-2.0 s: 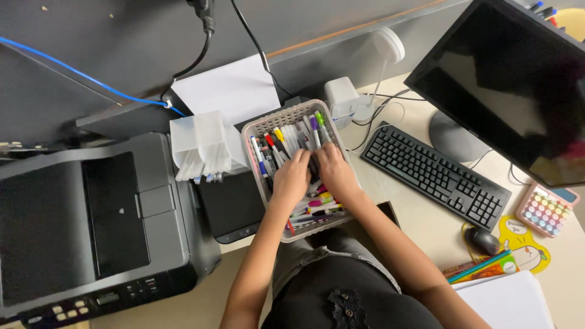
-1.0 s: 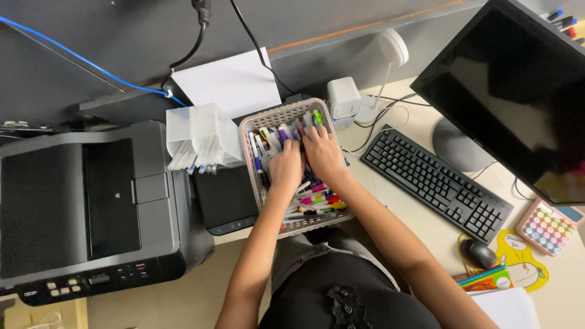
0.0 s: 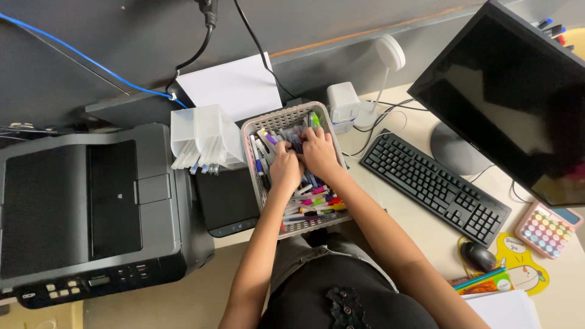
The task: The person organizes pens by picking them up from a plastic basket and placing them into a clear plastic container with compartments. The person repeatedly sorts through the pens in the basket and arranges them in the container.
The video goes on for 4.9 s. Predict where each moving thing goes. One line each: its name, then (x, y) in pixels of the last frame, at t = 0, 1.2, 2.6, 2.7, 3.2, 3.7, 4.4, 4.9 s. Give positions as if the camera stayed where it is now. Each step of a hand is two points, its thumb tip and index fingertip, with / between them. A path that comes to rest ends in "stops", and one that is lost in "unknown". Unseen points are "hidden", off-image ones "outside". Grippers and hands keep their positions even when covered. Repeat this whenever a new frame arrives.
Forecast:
blue translucent pen: hidden (196, 212) (183, 173) (181, 172) hidden hidden hidden hidden
blue translucent pen: hidden (242, 193) (197, 171) (197, 171) hidden hidden hidden hidden
blue translucent pen: hidden hidden hidden hidden hidden (290, 155) (244, 187) (162, 203)
blue translucent pen: hidden hidden hidden hidden hidden hidden (273, 174) (215, 191)
left hand: (298, 163)/(296, 160) (206, 215)/(202, 206) (191, 191)/(186, 179) (186, 192)/(182, 184) (258, 194)/(256, 189) (297, 161)/(283, 150) (249, 191)/(249, 176) (153, 214)/(153, 209)
right hand: (298, 155)/(305, 146) (254, 196)/(250, 180) (208, 187)/(199, 176) (210, 188)/(199, 178) (275, 173)/(273, 157) (300, 174)/(303, 167) (278, 183)/(271, 170) (222, 193)/(212, 187)

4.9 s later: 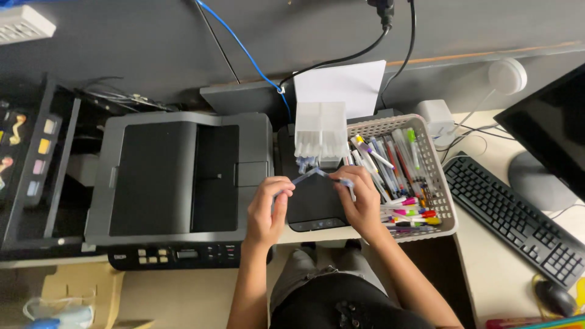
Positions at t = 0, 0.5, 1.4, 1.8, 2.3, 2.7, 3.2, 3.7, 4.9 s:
blue translucent pen: (295, 181) (303, 159) (300, 159) (300, 157) (300, 157) (300, 157) hidden hidden hidden
blue translucent pen: (335, 179) (315, 168) (308, 164) (307, 161) (307, 160) (312, 160) hidden hidden hidden
left hand: (283, 191)/(288, 185) (300, 179)/(301, 167) (299, 166)/(298, 157) (301, 174)/(299, 162) (298, 167)/(298, 159) (299, 162)/(295, 155) (332, 188)/(332, 181) (396, 180)/(397, 172) (354, 190)/(337, 174)
right hand: (339, 183)/(335, 175) (316, 173)/(314, 162) (309, 170)/(309, 156) (308, 174)/(307, 160) (308, 168)/(308, 156) (310, 168)/(318, 155) (340, 185)/(339, 174) (406, 168)/(405, 156) (390, 175)/(418, 131)

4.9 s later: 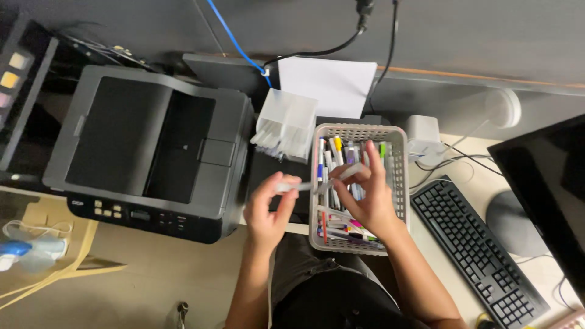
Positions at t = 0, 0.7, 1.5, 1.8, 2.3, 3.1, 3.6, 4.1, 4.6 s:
white translucent pen: (294, 186) (256, 132) hidden hidden hidden hidden hidden hidden hidden
white translucent pen: (339, 177) (268, 138) hidden hidden hidden hidden hidden hidden hidden
white translucent pen: hidden hidden hidden hidden hidden hidden (355, 163) (320, 180) (261, 163)
white translucent pen: hidden hidden hidden hidden hidden (368, 161) (367, 168) (375, 172) (307, 159)
left hand: (295, 190)/(278, 170) (253, 148)/(251, 133) (310, 186)/(310, 181) (350, 198)/(355, 189) (357, 192)/(362, 177) (350, 167)/(353, 157) (361, 177)/(356, 171) (323, 186)/(326, 175) (270, 165)/(271, 156)
right hand: (337, 183)/(368, 145) (268, 158)/(257, 137) (321, 171)/(321, 159) (371, 193)/(373, 191) (369, 186)/(371, 181) (361, 181)/(366, 177) (367, 192)/(367, 184) (360, 180)/(375, 167) (299, 158)/(301, 147)

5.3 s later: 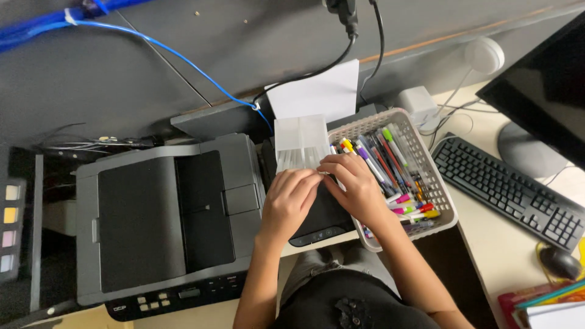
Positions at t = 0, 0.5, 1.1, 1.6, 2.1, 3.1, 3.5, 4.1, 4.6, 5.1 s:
left hand: (316, 186)/(318, 176) (378, 197)/(378, 186) (380, 187)/(377, 175) (377, 179)/(375, 174) (354, 154)/(349, 143) (398, 187)/(401, 182) (379, 177)/(383, 170) (377, 178)/(376, 172) (388, 188)/(379, 174) (388, 185)/(384, 180)
right hand: (326, 178)/(324, 167) (385, 184)/(384, 174) (360, 154)/(370, 149) (368, 164)/(376, 160) (376, 156)/(379, 137) (398, 136)/(411, 120) (399, 137)/(411, 121) (392, 141)/(403, 124) (376, 159)/(379, 132) (357, 150)/(368, 150)

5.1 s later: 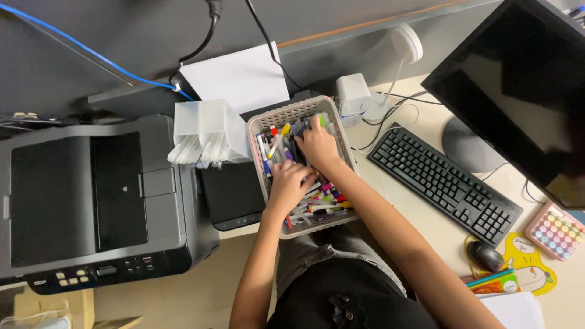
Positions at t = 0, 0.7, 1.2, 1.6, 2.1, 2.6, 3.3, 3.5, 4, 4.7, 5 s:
blue translucent pen: hidden (276, 168) (184, 205) (164, 182) (179, 167) (182, 170) (184, 169) (188, 165) hidden hidden hidden
blue translucent pen: hidden (284, 166) (232, 194) (189, 181) (195, 166) (197, 169) (198, 168) (202, 165) hidden hidden hidden
left hand: (314, 177)/(311, 172) (283, 172)/(276, 154) (183, 207)/(163, 200) (170, 204)/(149, 205) (185, 182)/(177, 171) (188, 176)/(180, 167) (192, 175)/(181, 166) (195, 183)/(186, 177) (278, 180)/(279, 174) (312, 147)/(309, 140) (317, 145)/(307, 143)
right hand: (296, 139)/(309, 139) (288, 178)/(286, 169) (235, 196)/(230, 179) (211, 199)/(198, 203) (203, 188)/(178, 178) (203, 178)/(192, 170) (210, 178)/(197, 170) (217, 179)/(204, 170) (298, 171)/(293, 157) (327, 150)/(329, 149) (322, 154)/(325, 153)

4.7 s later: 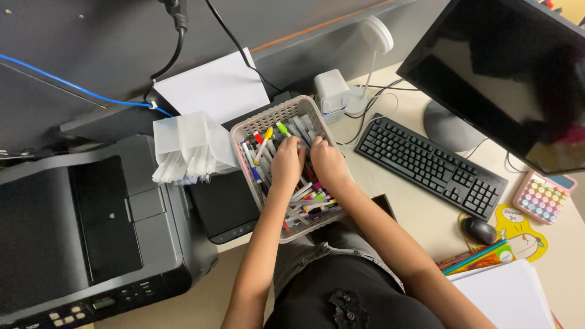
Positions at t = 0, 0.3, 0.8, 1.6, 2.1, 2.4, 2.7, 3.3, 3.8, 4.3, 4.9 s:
white translucent pen: hidden hidden (292, 133) (156, 192) (173, 166) (167, 166) (164, 165) (165, 163) (161, 165) (169, 171) (172, 171)
white translucent pen: hidden hidden (304, 152) (185, 182) (174, 165) (180, 163) (178, 162) (171, 162) (172, 165) (176, 171) (179, 168)
left hand: (304, 147)/(300, 141) (308, 145)/(298, 144) (303, 135)/(300, 142) (154, 207)/(136, 208) (184, 184)/(174, 174) (179, 183)/(163, 178) (177, 185)/(167, 181) (176, 181)/(166, 170) (174, 183)/(163, 170) (177, 179)/(170, 168) (177, 181)/(166, 173)
right hand: (318, 149)/(320, 148) (314, 153)/(317, 151) (308, 161)/(312, 153) (213, 186)/(199, 184) (190, 185)/(166, 174) (189, 179)/(174, 167) (189, 184)/(176, 172) (177, 182)/(169, 171) (177, 187)/(172, 165) (187, 186)/(173, 166) (185, 181)/(174, 171)

